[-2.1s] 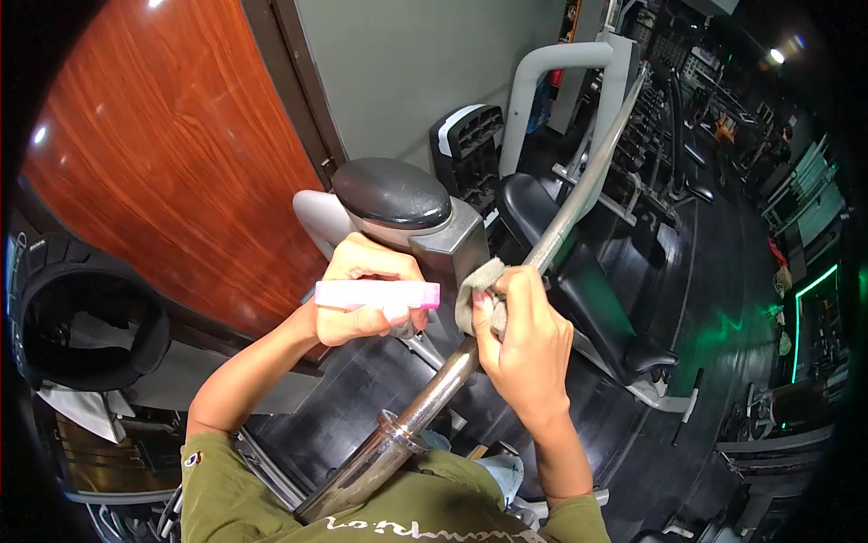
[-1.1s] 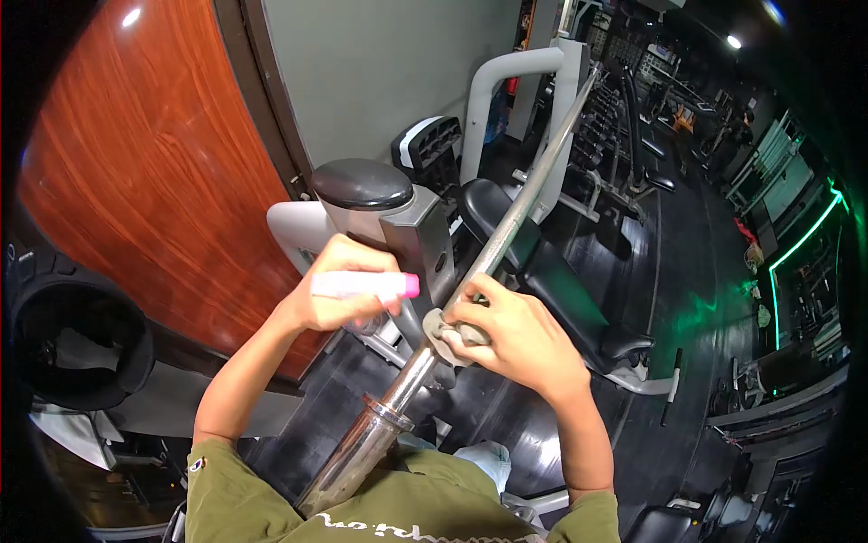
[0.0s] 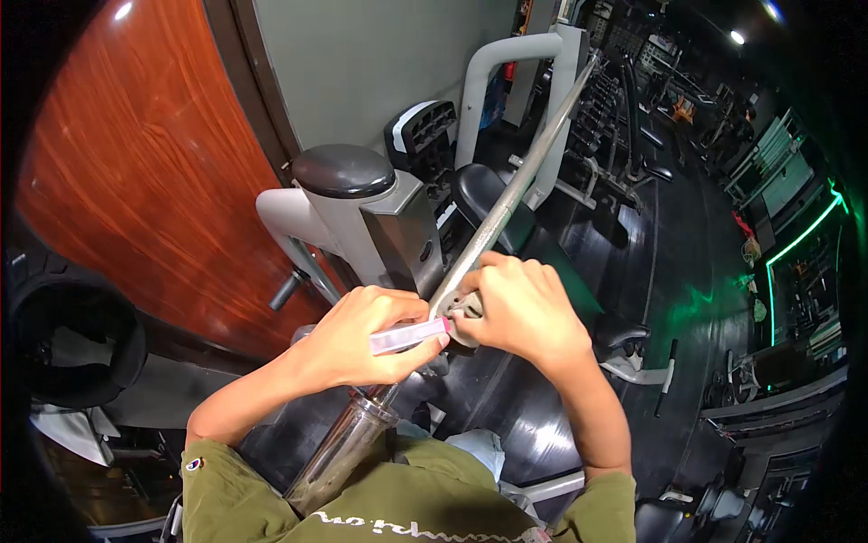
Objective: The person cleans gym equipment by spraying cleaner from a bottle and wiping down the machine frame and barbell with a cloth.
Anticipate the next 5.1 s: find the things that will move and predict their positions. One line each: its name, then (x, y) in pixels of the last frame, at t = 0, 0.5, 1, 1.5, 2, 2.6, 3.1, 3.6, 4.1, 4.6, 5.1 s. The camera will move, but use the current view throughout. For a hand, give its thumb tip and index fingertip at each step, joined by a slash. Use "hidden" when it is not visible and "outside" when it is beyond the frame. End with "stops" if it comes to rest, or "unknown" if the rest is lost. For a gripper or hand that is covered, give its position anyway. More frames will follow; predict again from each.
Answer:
clear spray bottle with pink nozzle: (407, 337) (398, 361) (388, 362) (386, 353) (397, 338) (392, 330) (396, 324) (392, 323) (389, 330) (383, 336) (389, 332)
grey-beige cleaning cloth: (465, 315) (458, 322) (481, 333) (508, 343) (460, 344) (479, 310) (476, 316) (443, 339) (505, 309) (483, 281) (482, 255)
left hand: (442, 343)/(422, 334) (426, 378)/(412, 361) (419, 372)/(404, 362) (422, 366)/(402, 356) (433, 355)/(411, 349) (425, 351)/(410, 346) (422, 346)/(411, 341) (414, 337)/(411, 340) (425, 332)/(434, 336) (437, 322)/(441, 330) (450, 332)/(446, 338)
right hand: (467, 309)/(474, 291) (479, 321)/(478, 305) (474, 341)/(471, 327) (499, 344)/(508, 330) (464, 336)/(462, 325) (487, 313)/(481, 294) (472, 315)/(466, 308) (434, 328)/(444, 320) (505, 301)/(507, 290) (469, 279)/(466, 261) (468, 261)/(463, 243)

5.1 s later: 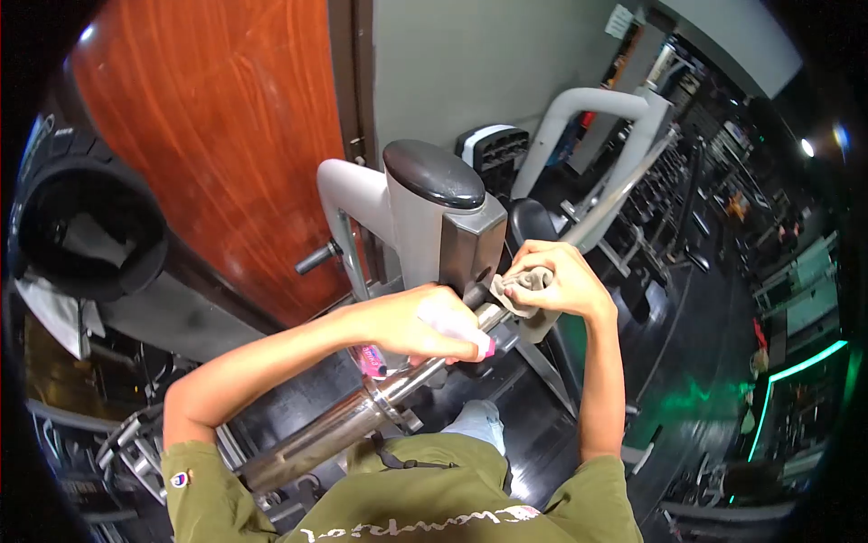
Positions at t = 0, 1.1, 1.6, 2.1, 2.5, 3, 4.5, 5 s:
clear spray bottle with pink nozzle: (420, 337) (486, 419) (472, 419) (473, 438) (472, 440) (479, 434) stops
grey-beige cleaning cloth: (525, 292) (535, 322) (494, 353) (459, 346) (455, 352) (496, 353) (460, 334) (457, 333)
left hand: (479, 355)/(470, 359) (501, 388)/(486, 407) (477, 392)/(469, 404) (474, 416)/(474, 418) (472, 420)/(473, 421) (474, 414)/(477, 414) (468, 415)/(473, 412) (466, 418)/(472, 417)
right hand: (511, 294)/(511, 275) (528, 319)/(526, 304) (497, 353)/(498, 342) (464, 348)/(455, 343) (463, 352)/(451, 345) (490, 354)/(479, 354) (455, 330)/(447, 321) (454, 325)/(447, 315)

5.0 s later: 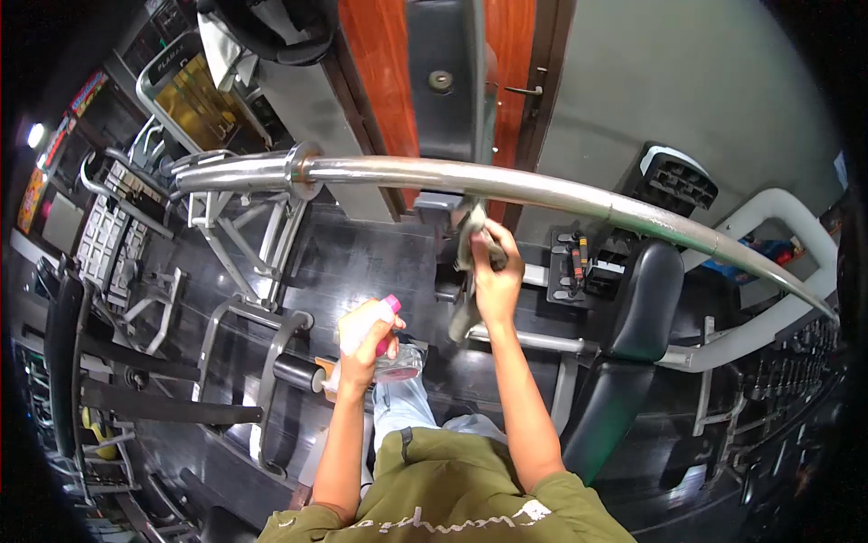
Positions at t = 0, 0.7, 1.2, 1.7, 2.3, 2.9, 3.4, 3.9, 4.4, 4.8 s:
clear spray bottle with pink nozzle: (389, 348) (406, 277) (377, 290) (375, 311) (372, 325) (368, 328) (362, 329) (341, 324) (348, 267) (344, 259)
grey-beige cleaning cloth: (472, 247) (480, 304) (435, 219) (440, 253) (445, 282) hidden hidden (450, 304) (591, 314) (615, 249)
left hand: (387, 313)/(396, 322) (420, 233)/(430, 243) (391, 260)/(400, 270) (387, 285)/(399, 295) (391, 306)/(395, 314) (381, 307)/(389, 313) (375, 309)/(382, 317) (357, 310)/(365, 319) (437, 138)/(425, 199) (470, 124)/(435, 187)
right hand: (473, 233)/(479, 224) (491, 308)/(474, 279) (434, 258)/(429, 223) (456, 267)/(460, 254) (453, 270)/(452, 268) (454, 275)/(455, 275) (457, 284)/(453, 277) (464, 301)/(447, 279) (581, 302)/(593, 269) (604, 243)/(616, 210)

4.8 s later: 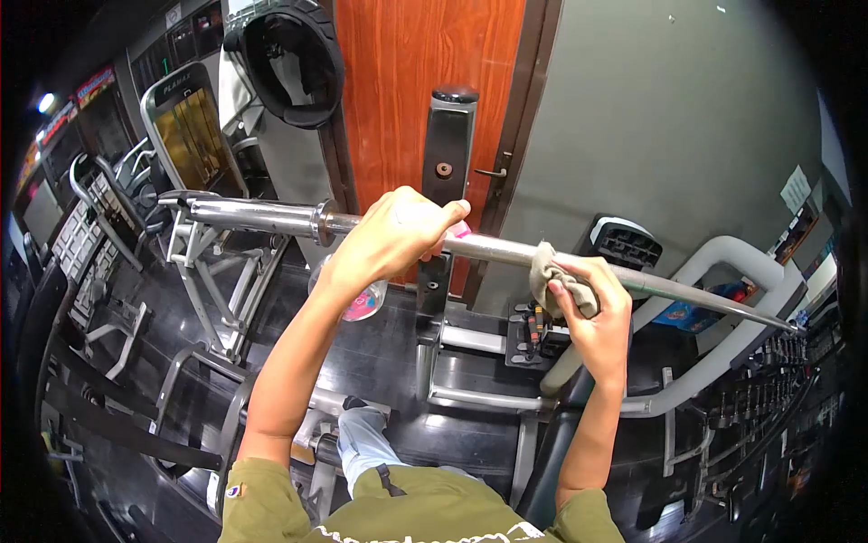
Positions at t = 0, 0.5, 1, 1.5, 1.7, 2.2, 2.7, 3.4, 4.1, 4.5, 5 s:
clear spray bottle with pink nozzle: (364, 291) (385, 312) (405, 333) (429, 319) (430, 313) (432, 320) (435, 310) (466, 285) (464, 290) stops
grey-beige cleaning cloth: (560, 285) (504, 248) (488, 242) (460, 235) (489, 264) (485, 311) (526, 331) (489, 238) (545, 258) (553, 265) (597, 296)
left hand: (465, 201)/(433, 244) (431, 233)/(436, 249) (436, 269)/(443, 290) (440, 255)/(450, 265) (439, 259)/(447, 265) (435, 258)/(447, 267) (437, 263)/(450, 275) (502, 279)/(496, 267) (489, 286)/(484, 278) (484, 287)/(479, 279) (481, 288)/(479, 280)
right hand: (552, 281)/(559, 258) (501, 244)/(504, 227) (474, 228)/(479, 227) (469, 251)/(459, 225) (505, 275)/(493, 250) (499, 270)/(482, 278) (560, 290)/(551, 281) (495, 266)/(498, 237) (547, 260)/(552, 247) (546, 268)/(555, 250) (590, 289)/(601, 292)

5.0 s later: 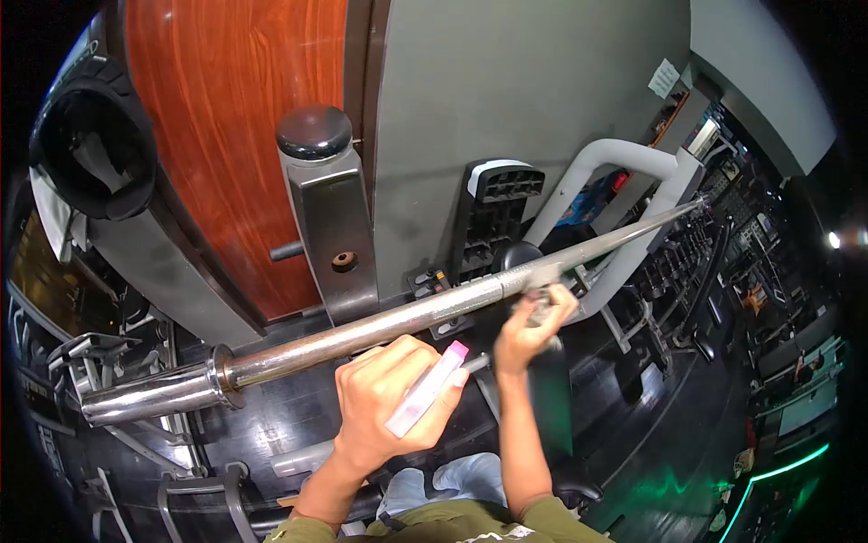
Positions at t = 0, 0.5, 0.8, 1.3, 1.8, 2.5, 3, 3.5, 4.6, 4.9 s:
clear spray bottle with pink nozzle: (426, 390) (425, 384) (424, 380) (428, 370) (424, 368) (510, 343) (481, 342) (495, 339) (499, 335) (504, 339)
grey-beige cleaning cloth: (540, 291) (546, 289) (477, 312) (517, 267) (565, 243) (554, 254) (555, 276) (504, 281) (554, 256) (576, 256)
left hand: (448, 373)/(439, 365) (449, 366)/(441, 364) (447, 360)/(441, 353) (448, 347)/(439, 346) (450, 340)/(434, 347) (540, 276)/(510, 304) (470, 247)/(471, 281) (518, 305)/(483, 305) (520, 290)/(491, 303) (520, 287)/(492, 305)
right hand: (529, 286)/(542, 284) (540, 284)/(543, 282) (478, 305)/(477, 295) (511, 256)/(512, 245) (557, 243)/(545, 235) (558, 254)/(548, 244) (544, 260)/(529, 250) (517, 289)/(511, 271) (553, 258)/(548, 245) (573, 244)/(568, 238)

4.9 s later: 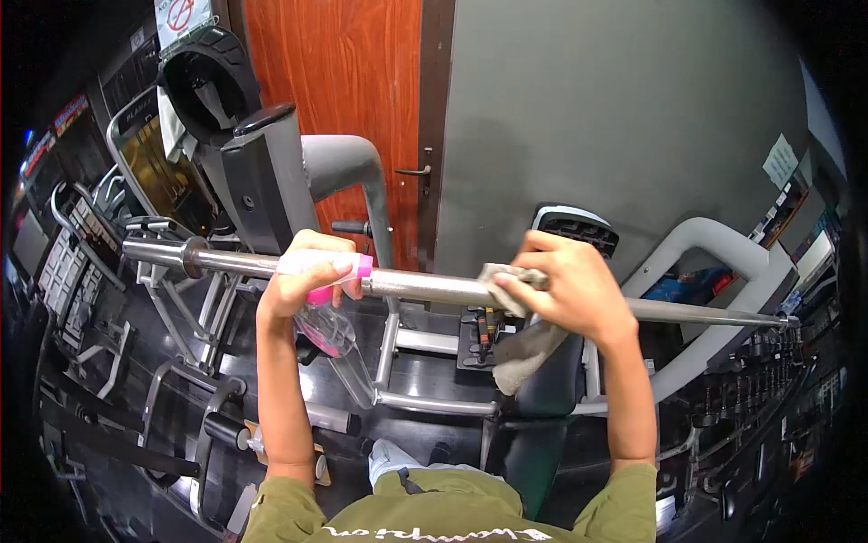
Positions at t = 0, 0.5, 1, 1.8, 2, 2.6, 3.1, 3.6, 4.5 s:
clear spray bottle with pink nozzle: (325, 312) (384, 340) (388, 318) (397, 321) (397, 321) (395, 325) (401, 324) (449, 324) (447, 316)
grey-beige cleaning cloth: (515, 296) (543, 298) (487, 282) (495, 317) (464, 329) (482, 327) (534, 355) (537, 292) (540, 305)
left hand: (344, 265)/(352, 287) (473, 285)/(441, 291) (426, 238)/(435, 280) (418, 256)/(420, 294) (419, 256)/(421, 294) (420, 259)/(422, 296) (419, 263)/(423, 296) (504, 246)/(494, 290) (509, 259)/(496, 302)
right hand: (506, 276)/(519, 273) (533, 283)/(544, 276) (485, 279)/(487, 270) (475, 319)/(484, 306) (479, 322)/(476, 317) (510, 315)/(492, 305) (571, 332)/(551, 323) (530, 300)/(540, 287) (556, 293)/(560, 282)

